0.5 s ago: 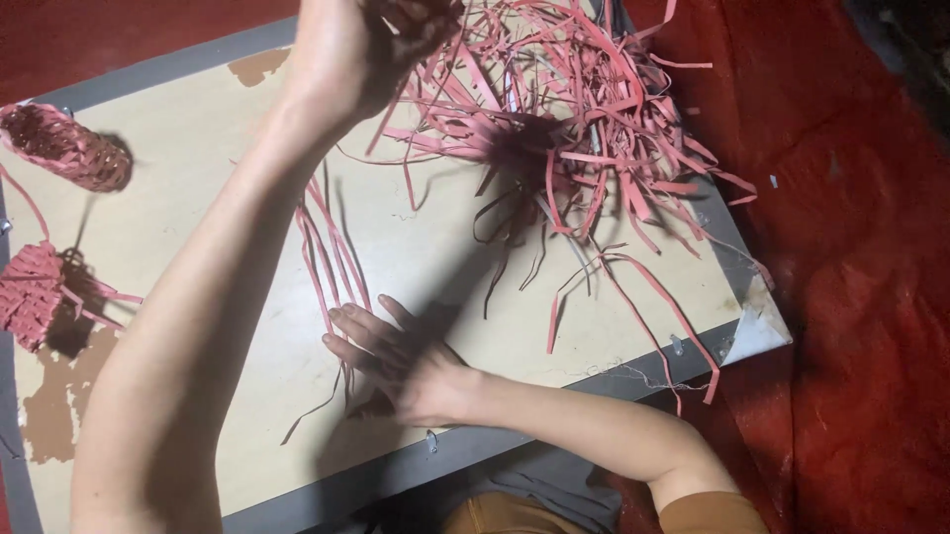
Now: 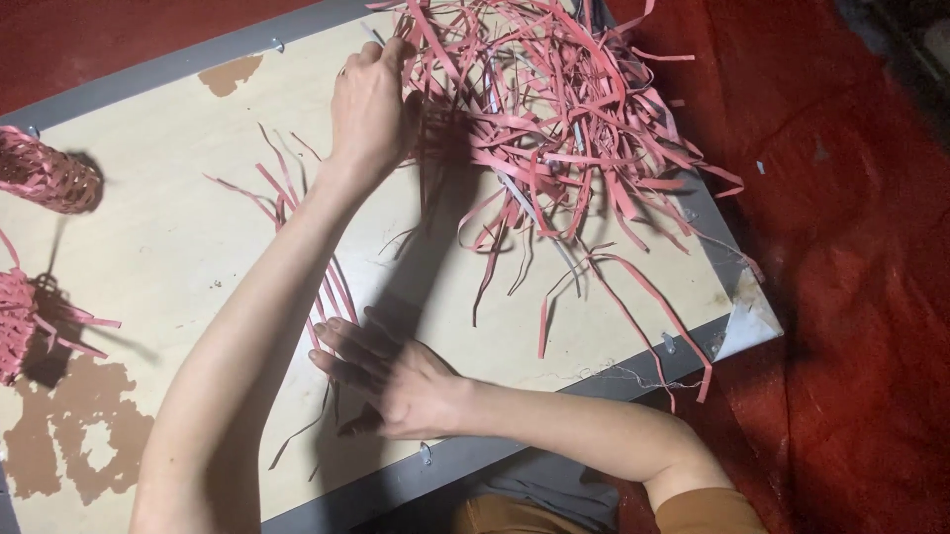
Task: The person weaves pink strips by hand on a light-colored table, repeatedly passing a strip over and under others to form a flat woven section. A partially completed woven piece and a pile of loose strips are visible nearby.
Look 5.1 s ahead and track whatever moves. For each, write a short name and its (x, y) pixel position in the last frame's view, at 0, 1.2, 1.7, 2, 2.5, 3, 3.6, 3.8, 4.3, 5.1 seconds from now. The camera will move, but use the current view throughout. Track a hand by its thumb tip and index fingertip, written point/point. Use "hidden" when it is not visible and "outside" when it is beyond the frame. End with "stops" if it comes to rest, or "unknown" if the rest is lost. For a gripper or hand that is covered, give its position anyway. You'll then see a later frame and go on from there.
single pink strip: hidden hidden (71, 300) (235, 283) (219, 268) (218, 268) (270, 268) (275, 266) (245, 276) (230, 282)
bunch of parallel pink strips: (331, 294) (321, 302) (318, 291) (312, 292) (314, 285) (309, 286) (318, 285) (317, 285) stops

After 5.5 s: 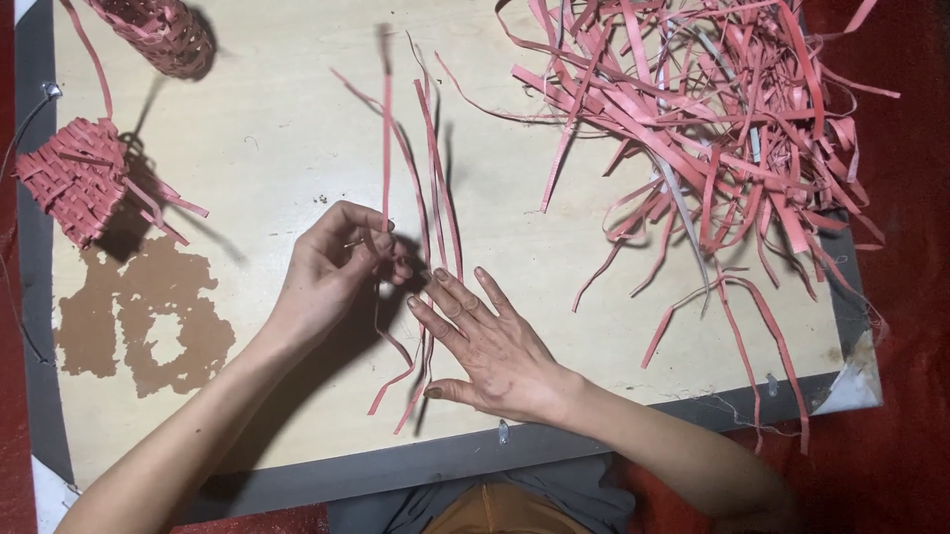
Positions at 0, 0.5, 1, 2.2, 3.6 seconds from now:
single pink strip: (386, 211) (390, 217) (418, 215) (439, 190) (430, 183)
left hand: (381, 239)/(383, 227) (393, 236)/(393, 229) (390, 229)/(400, 209) (425, 202)/(421, 195) (435, 201)/(440, 211)

